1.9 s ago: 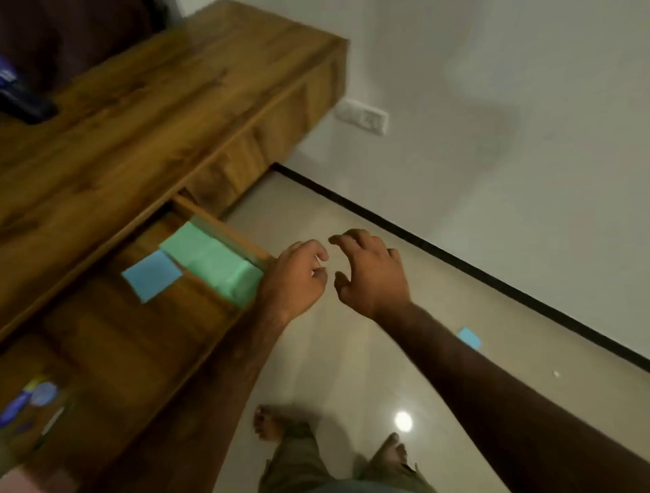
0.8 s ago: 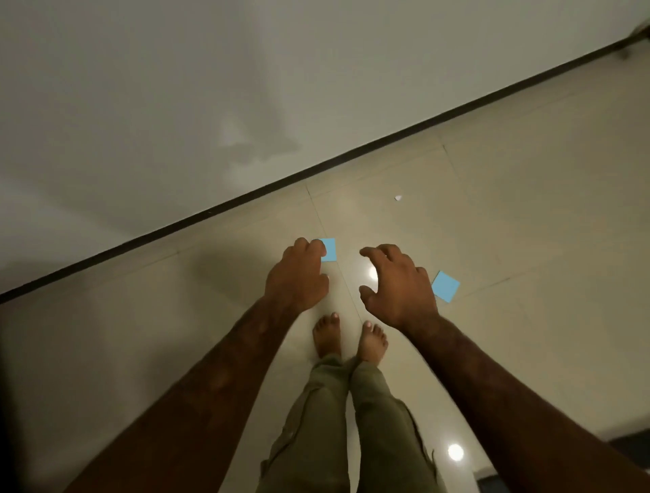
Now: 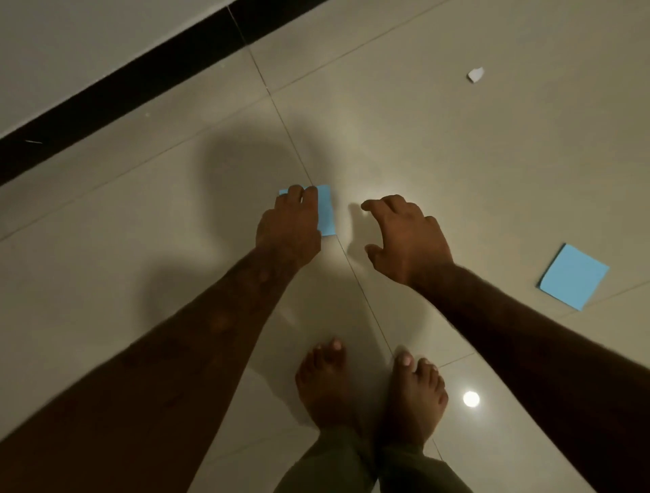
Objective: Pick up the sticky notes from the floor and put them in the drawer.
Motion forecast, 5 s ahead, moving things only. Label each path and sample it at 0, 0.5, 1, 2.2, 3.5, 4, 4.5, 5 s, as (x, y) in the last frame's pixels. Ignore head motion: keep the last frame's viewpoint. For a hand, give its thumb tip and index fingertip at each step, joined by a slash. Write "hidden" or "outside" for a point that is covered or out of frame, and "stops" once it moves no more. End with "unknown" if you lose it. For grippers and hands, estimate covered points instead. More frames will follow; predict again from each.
blue sticky note pad: (321, 210) (323, 211) (339, 223) (493, 262) hidden hidden hidden hidden
blue sticky note pad: (573, 276) (573, 276) (552, 269) (565, 283) hidden hidden hidden hidden
left hand: (314, 231)/(308, 190) (310, 228)/(305, 183) (319, 237)/(323, 202) (471, 258)/(483, 231) unknown
right hand: (370, 248)/(368, 203) (372, 240)/(369, 200) (538, 281)/(572, 230) (606, 303)/(602, 286) unknown

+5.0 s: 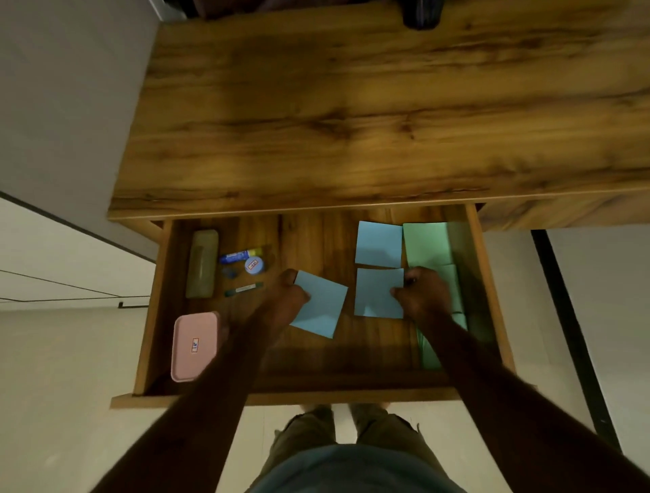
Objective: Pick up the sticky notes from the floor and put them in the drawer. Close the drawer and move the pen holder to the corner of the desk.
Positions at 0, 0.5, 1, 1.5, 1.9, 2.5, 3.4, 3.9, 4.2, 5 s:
blue sticky note pad: (319, 304) (355, 315) (387, 335) (390, 341) (382, 343) (382, 343) (382, 343) (382, 343) (382, 343) hidden
wooden desk drawer: (317, 300) (317, 300) (317, 300) (317, 300) (317, 300) (317, 300) (306, 313) (309, 298) (310, 281) (321, 241)
left hand: (305, 294)/(295, 277) (347, 309)/(342, 294) (380, 329)/(373, 311) (377, 332)/(359, 305) (357, 335)/(348, 319) (330, 365)/(321, 360) (293, 414)/(303, 386) (292, 383)/(300, 362) (292, 338)/(300, 324) (292, 249)/(295, 201)
right hand: (392, 291)/(398, 283) (404, 282)/(411, 278) (413, 322)/(410, 312) (414, 324)/(405, 319) (400, 339)/(396, 323) (369, 362)/(364, 346) (348, 414)/(350, 402) (347, 379)/(349, 373) (346, 335)/(347, 330) (345, 258)/(350, 198)

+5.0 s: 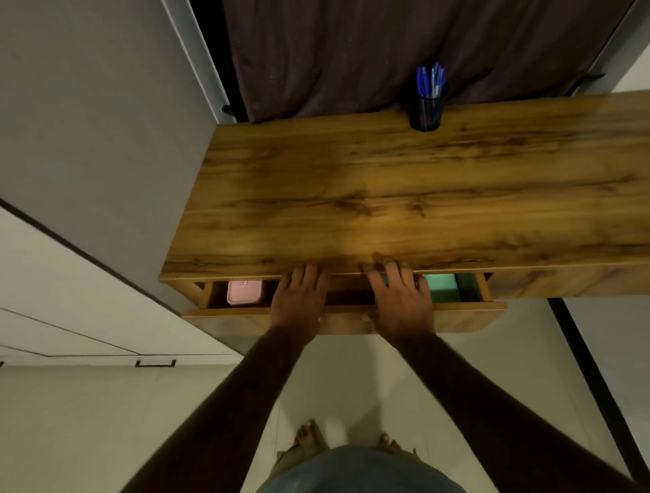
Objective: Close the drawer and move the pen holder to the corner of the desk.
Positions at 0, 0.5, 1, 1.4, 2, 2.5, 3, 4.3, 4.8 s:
wooden desk drawer: (345, 303) (342, 289) (340, 278) (339, 272) (366, 276) (366, 276) (366, 276) hidden hidden
left hand: (319, 310)/(322, 268) (316, 291)/(320, 260) (314, 286)/(322, 258) (311, 298)/(319, 272) (318, 285)/(324, 257) (373, 260)/(365, 231) (418, 189)/(407, 163) (429, 113)/(411, 98) (434, 126)/(415, 107)
right hand: (366, 319)/(371, 266) (367, 299)/(369, 261) (368, 284)/(370, 259) (367, 277)/(368, 263) (367, 280)/(367, 265) (411, 252)/(416, 224) (459, 190)/(463, 157) (431, 103)/(445, 89) (432, 109)/(440, 96)

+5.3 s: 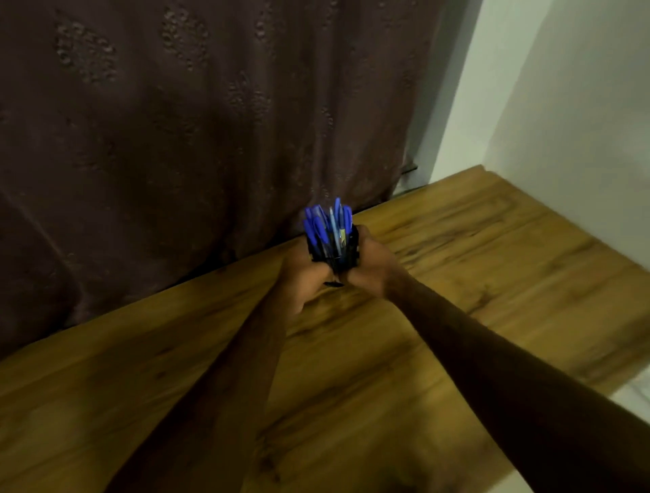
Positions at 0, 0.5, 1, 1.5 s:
black pen holder with blue pens: (333, 247) (431, 197) (462, 180) (466, 180)
left hand: (337, 272)/(325, 238) (428, 222)/(409, 197) (469, 203)/(447, 178) (469, 197)/(452, 176)
right hand: (321, 276)/(343, 234) (429, 219)/(437, 187) (462, 197)/(467, 171) (464, 197)/(469, 176)

